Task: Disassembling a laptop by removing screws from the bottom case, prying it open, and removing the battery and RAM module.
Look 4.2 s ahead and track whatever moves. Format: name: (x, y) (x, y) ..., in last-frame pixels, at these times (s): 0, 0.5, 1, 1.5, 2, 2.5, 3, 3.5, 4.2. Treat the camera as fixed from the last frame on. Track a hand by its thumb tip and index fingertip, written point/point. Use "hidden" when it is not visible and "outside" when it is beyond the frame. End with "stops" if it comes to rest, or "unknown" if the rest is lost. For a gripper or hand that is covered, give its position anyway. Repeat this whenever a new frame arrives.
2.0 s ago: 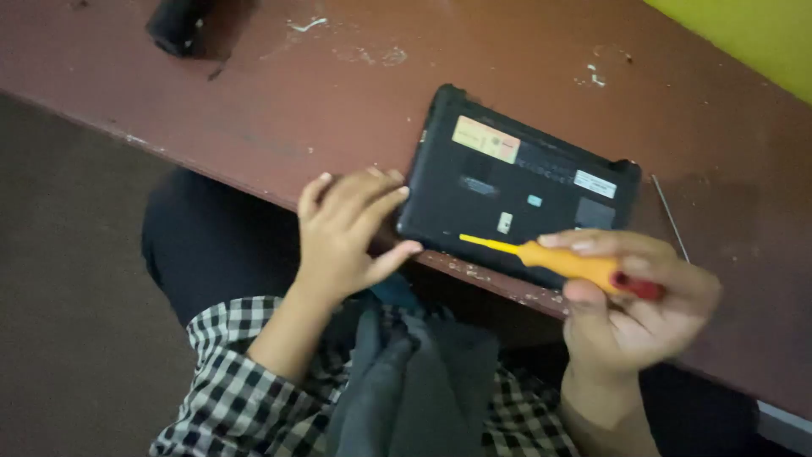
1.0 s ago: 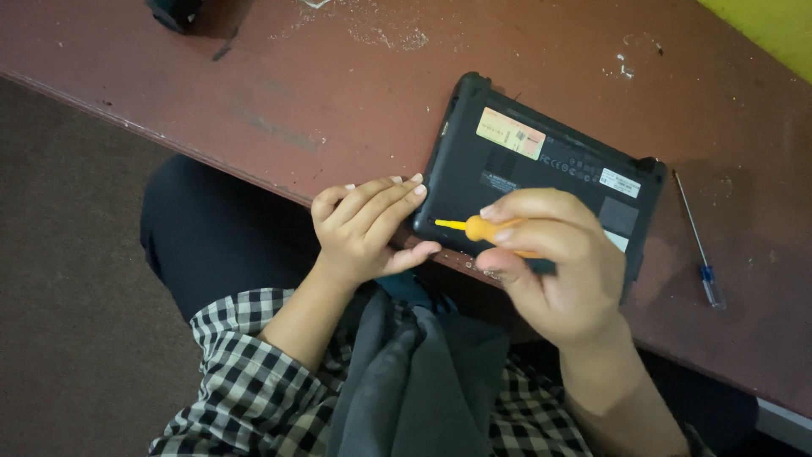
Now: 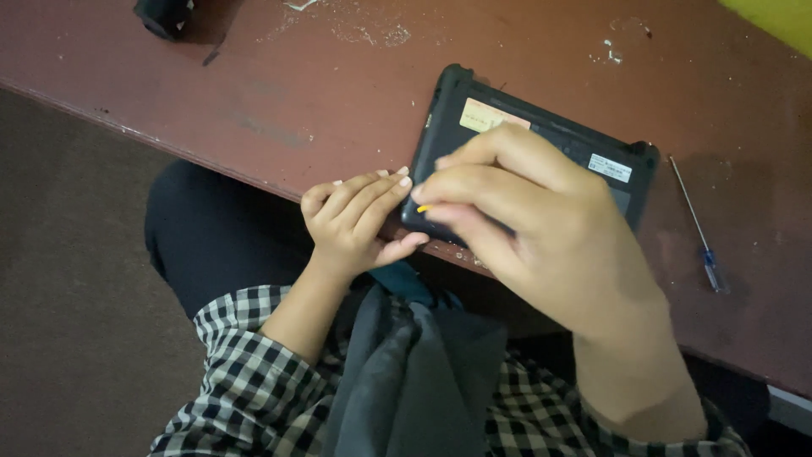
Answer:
yellow screwdriver with red cap: (429, 208) (467, 197) (469, 191) (455, 186) (456, 204) (458, 209) (461, 205) (453, 216) (453, 206)
right hand: (431, 198)/(424, 199) (420, 197)/(452, 204) (434, 188)/(445, 192) (440, 192)/(442, 178) (474, 203)/(415, 174) (477, 208)/(421, 172) (500, 202)/(422, 161) (457, 221)/(422, 186) (417, 219)/(431, 194)

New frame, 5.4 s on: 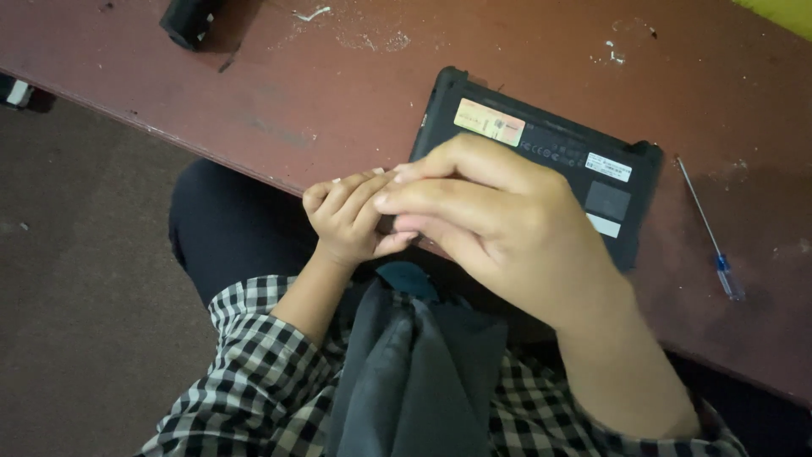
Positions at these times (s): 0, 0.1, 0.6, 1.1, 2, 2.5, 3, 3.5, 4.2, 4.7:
yellow screwdriver with red cap: hidden hidden hidden (436, 202) (759, 230) (764, 233) stops
black laptop battery: (190, 18) (190, 18) (190, 18) (190, 18) outside (589, 102) (576, 102) (571, 102) (570, 116) (569, 116)
left hand: (414, 235)/(395, 182) (415, 232)/(398, 183) (415, 233)/(397, 181) (416, 231)/(401, 178) (413, 29)/(382, 6) (534, 105)/(552, 75) (535, 108)/(550, 78) (602, 128)/(587, 100) (610, 176)/(595, 115) (618, 177)/(598, 119)
right hand: (396, 215)/(379, 198) (387, 196)/(386, 192) (389, 201)/(393, 194) (401, 211)/(435, 197) (740, 243)/(759, 238) (738, 241)/(755, 241) (742, 239)/(758, 239) (739, 238)/(757, 237) (735, 240)/(756, 237) (733, 240)/(757, 240)

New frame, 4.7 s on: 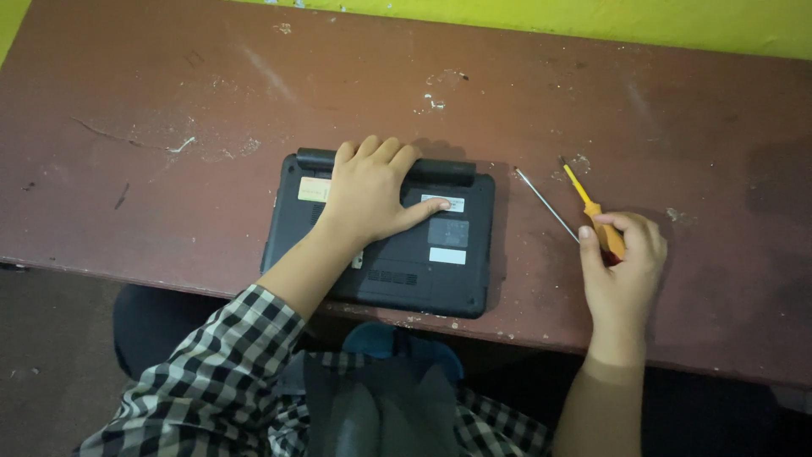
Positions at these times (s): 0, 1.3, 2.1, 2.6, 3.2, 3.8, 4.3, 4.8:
black HP mini laptop: (378, 235) (378, 235) (378, 235) (378, 235) (376, 237) (335, 232) (368, 252) (401, 242)
black laptop battery: (386, 165) (386, 166) (386, 166) (386, 166) (374, 167) (357, 159) hidden hidden
left hand: (446, 202)/(416, 159) (460, 229)/(454, 191) (339, 197)/(294, 175) (333, 203)/(303, 177) (365, 214)/(327, 147) (213, 274)/(199, 231) (409, 343)/(465, 343) (480, 327)/(501, 322)
right hand: (581, 228)/(597, 223) (581, 229)/(594, 221) (584, 231)/(594, 222) (578, 234)/(588, 223) (411, 190)/(428, 158) (413, 188)/(428, 171) (423, 242)/(403, 207) (514, 220)/(510, 197)

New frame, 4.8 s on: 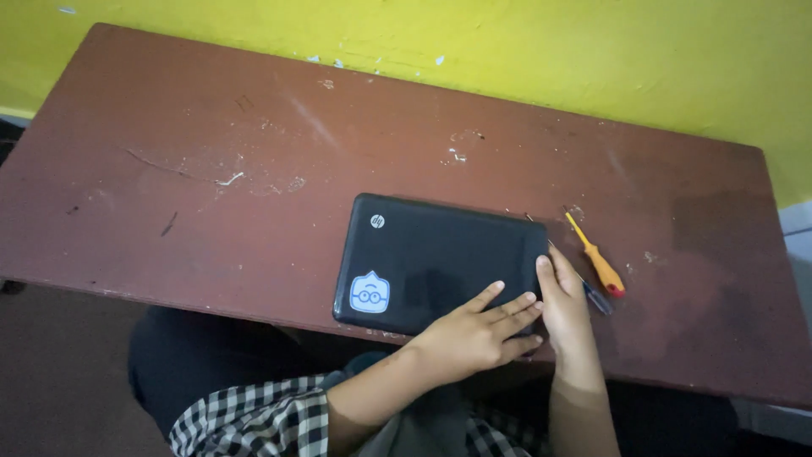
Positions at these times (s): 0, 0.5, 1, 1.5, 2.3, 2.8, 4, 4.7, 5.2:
black HP mini laptop: (440, 273) (430, 274) (431, 273) (434, 276) (394, 263) (565, 305) (446, 265) stops
black laptop battery: hidden hidden hidden hidden hidden (527, 222) (455, 209) (453, 204) (450, 203)
left hand: (515, 347)/(533, 343) (385, 234)/(361, 188) (412, 221)/(409, 197) (397, 262)/(392, 212) (310, 373)/(340, 243) (466, 385)/(480, 313) (468, 225)/(466, 195) (468, 215)/(456, 188) (396, 234)/(379, 216)
right hand: (541, 256)/(533, 237) (467, 253)/(506, 207) (500, 216)/(500, 221) (470, 244)/(468, 206) (356, 354)/(375, 290) (548, 364)/(645, 371) (519, 251)/(525, 228) (518, 250)/(520, 229) (483, 214)/(486, 182)

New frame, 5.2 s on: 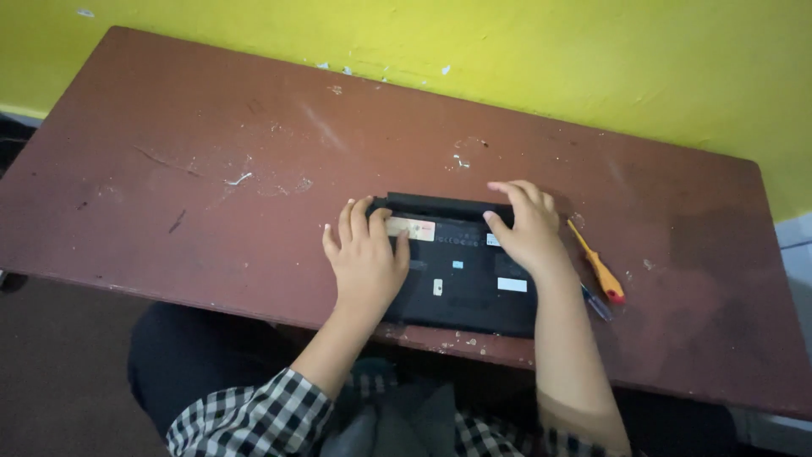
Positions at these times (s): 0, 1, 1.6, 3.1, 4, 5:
yellow screwdriver with red cap: (595, 260) (595, 260) (595, 260) (554, 289) (532, 276) (528, 280)
black laptop battery: (457, 208) (466, 192) (237, 180) (238, 194) (238, 194) (181, 181)
left hand: (403, 237)/(387, 219) (441, 196)/(437, 179) (241, 208)/(212, 205) (403, 339)/(383, 235) (376, 302)/(344, 219) (159, 237)/(160, 200)
right hand: (489, 219)/(493, 188) (497, 203)/(500, 189) (512, 195)/(514, 177) (580, 284)/(589, 272) (549, 268)/(540, 254) (536, 268)/(538, 259)

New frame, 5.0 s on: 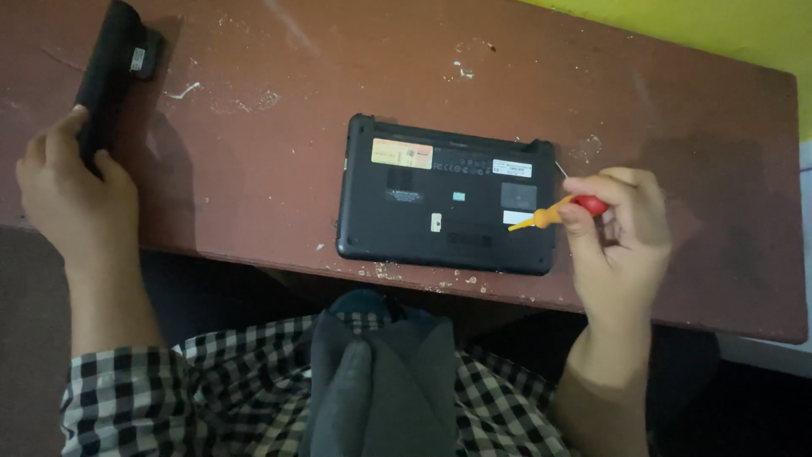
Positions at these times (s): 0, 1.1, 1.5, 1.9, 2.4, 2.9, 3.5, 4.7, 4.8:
yellow screwdriver with red cap: (556, 213) (575, 212) (582, 210) (575, 202) (580, 208) (569, 217) (600, 202) (498, 202) (497, 202)
black laptop battery: (104, 86) (115, 100) stops
left hand: (91, 163)/(81, 114) (391, 242)/(369, 160) (394, 235)/(374, 160) (494, 278)/(496, 242) (500, 265)/(501, 238) (497, 263)/(500, 239) (486, 276)/(492, 244) (459, 293)/(454, 247) (459, 293)/(455, 247)
right hand: (568, 199)/(571, 188) (609, 213)/(602, 197) (617, 209)/(608, 190) (602, 200)/(604, 170) (598, 213)/(601, 194) (575, 209)/(591, 201) (618, 203)/(655, 172) (500, 181)/(559, 173) (494, 181)/(560, 174)

